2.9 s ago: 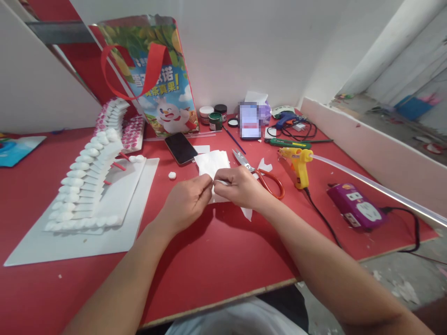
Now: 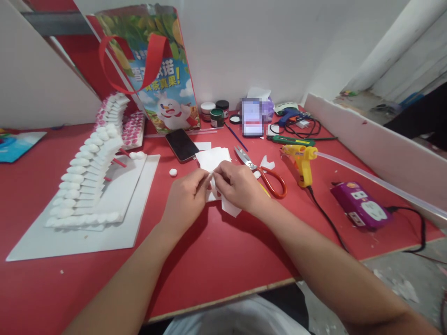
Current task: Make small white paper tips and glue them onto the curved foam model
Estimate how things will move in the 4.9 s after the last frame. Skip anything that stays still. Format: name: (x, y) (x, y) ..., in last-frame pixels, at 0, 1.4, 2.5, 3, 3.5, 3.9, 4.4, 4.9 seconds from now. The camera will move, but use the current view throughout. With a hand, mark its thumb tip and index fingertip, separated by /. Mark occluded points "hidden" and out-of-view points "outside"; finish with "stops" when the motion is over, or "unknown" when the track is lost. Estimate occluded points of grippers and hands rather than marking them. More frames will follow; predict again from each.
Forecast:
left hand: (211, 176)/(210, 188) (211, 172)/(211, 171) (210, 172)/(208, 170) (214, 175)/(213, 173) (211, 175)/(217, 175) (210, 172)/(216, 172) (204, 169)/(208, 169) (207, 170)/(211, 171)
right hand: (216, 175)/(216, 182) (213, 163)/(210, 174) (208, 170)/(214, 175) (214, 174)/(218, 177) (215, 172)/(213, 183) (215, 172)/(213, 182) (212, 161)/(205, 178) (208, 170)/(210, 179)

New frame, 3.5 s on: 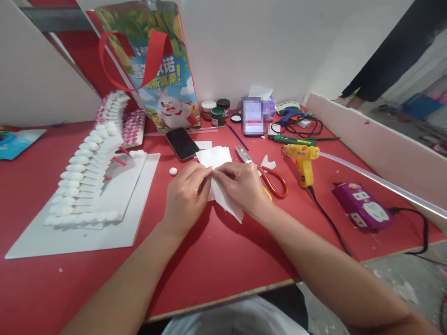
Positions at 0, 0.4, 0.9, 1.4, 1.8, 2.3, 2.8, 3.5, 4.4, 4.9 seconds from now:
white tissue paper strip: (222, 194) (224, 195) (225, 193) (230, 192) (229, 189) (225, 193) (225, 190) (213, 168) (214, 171) (229, 182)
left hand: (211, 174)/(217, 174) (211, 171)/(216, 171) (205, 168)/(209, 168) (208, 170)/(211, 170) (211, 170)/(210, 168) (208, 172)/(216, 168) (213, 172)/(218, 167) (211, 169)/(212, 166) (214, 171)/(217, 168) (212, 168)/(212, 167)
right hand: (215, 171)/(214, 182) (215, 171)/(214, 182) (213, 160)/(206, 177) (209, 169)/(211, 178) (207, 168)/(218, 175) (213, 168)/(214, 177) (213, 171)/(215, 180) (211, 168)/(217, 183) (215, 171)/(218, 184) (213, 160)/(215, 175)

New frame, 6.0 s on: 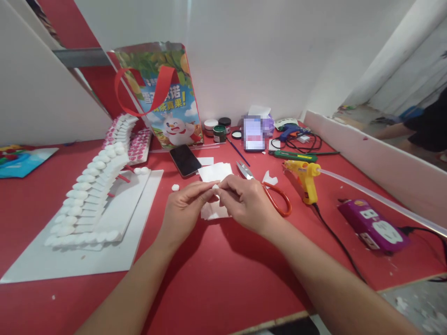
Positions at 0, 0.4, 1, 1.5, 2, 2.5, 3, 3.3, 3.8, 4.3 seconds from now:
white tissue paper strip: (216, 189) (225, 199) (218, 197) (216, 190) (223, 197) (225, 197) (216, 188) (210, 186) (214, 187) (222, 197)
left hand: (214, 191)/(219, 185) (210, 187)/(210, 186) (210, 188)/(212, 186) (213, 191)/(219, 187) (206, 186)/(215, 184) (210, 188)/(217, 186) (212, 187)/(215, 183) (211, 187)/(213, 181) (217, 190)/(215, 184) (209, 185)/(210, 184)
right hand: (218, 191)/(220, 199) (210, 182)/(216, 195) (207, 189)/(215, 197) (215, 190)/(218, 197) (212, 174)/(212, 191) (213, 179)/(212, 191) (213, 186)/(220, 202) (213, 192)/(216, 207) (216, 190)/(218, 203) (223, 178)/(207, 191)

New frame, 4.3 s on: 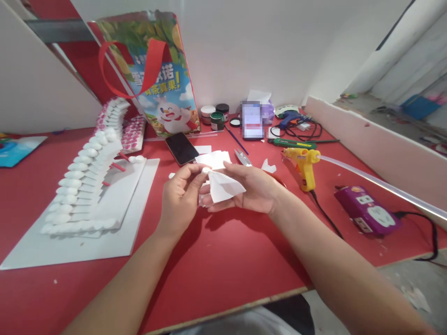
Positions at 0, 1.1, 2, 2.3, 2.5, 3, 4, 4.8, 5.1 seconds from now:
white tissue paper strip: (221, 184) (212, 175) (211, 175) (221, 181) (219, 181) (214, 174) (218, 176) (217, 179) (211, 174)
right hand: (222, 165)/(206, 177) (217, 175)/(225, 193) (212, 171)/(216, 186) (220, 162)/(209, 179) (213, 168)/(210, 179) (213, 176)/(217, 186) (223, 151)/(220, 177) (214, 173)/(219, 186) (209, 174)/(219, 182)

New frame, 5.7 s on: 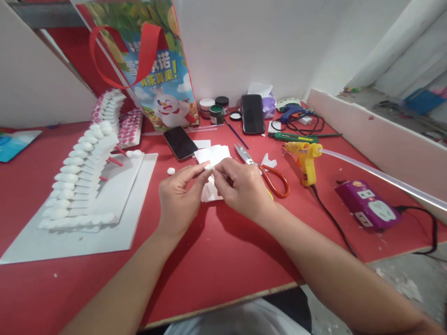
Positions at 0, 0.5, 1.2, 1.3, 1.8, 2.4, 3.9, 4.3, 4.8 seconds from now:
right hand: (216, 173)/(221, 183) (220, 172)/(222, 182) (220, 160)/(212, 167) (219, 160)/(213, 168) (210, 170)/(217, 176) (216, 171)/(220, 185) (212, 168)/(210, 171) (211, 170)/(216, 181) (217, 176)/(217, 185)

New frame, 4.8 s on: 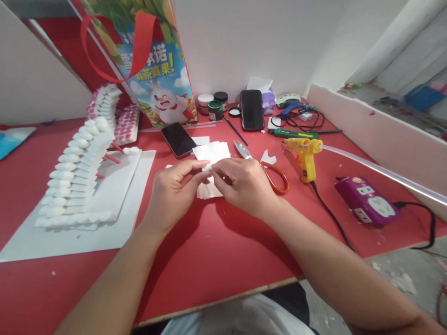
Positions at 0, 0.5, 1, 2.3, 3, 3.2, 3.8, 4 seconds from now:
white tissue paper strip: (207, 168) (203, 168) (205, 169) (202, 171) (204, 173) (206, 173) (195, 170) (197, 178)
left hand: (211, 172)/(214, 165) (206, 169)/(208, 164) (205, 170)/(210, 165) (208, 174)/(204, 171) (213, 176)/(207, 176) (215, 175)/(211, 172) (202, 169)/(203, 168) (205, 180)/(205, 181)
right hand: (216, 172)/(216, 182) (212, 167)/(208, 173) (210, 165)/(206, 160) (209, 171)/(209, 179) (209, 173)/(210, 183) (210, 172)/(212, 182) (218, 155)/(214, 163) (223, 149)/(219, 158)

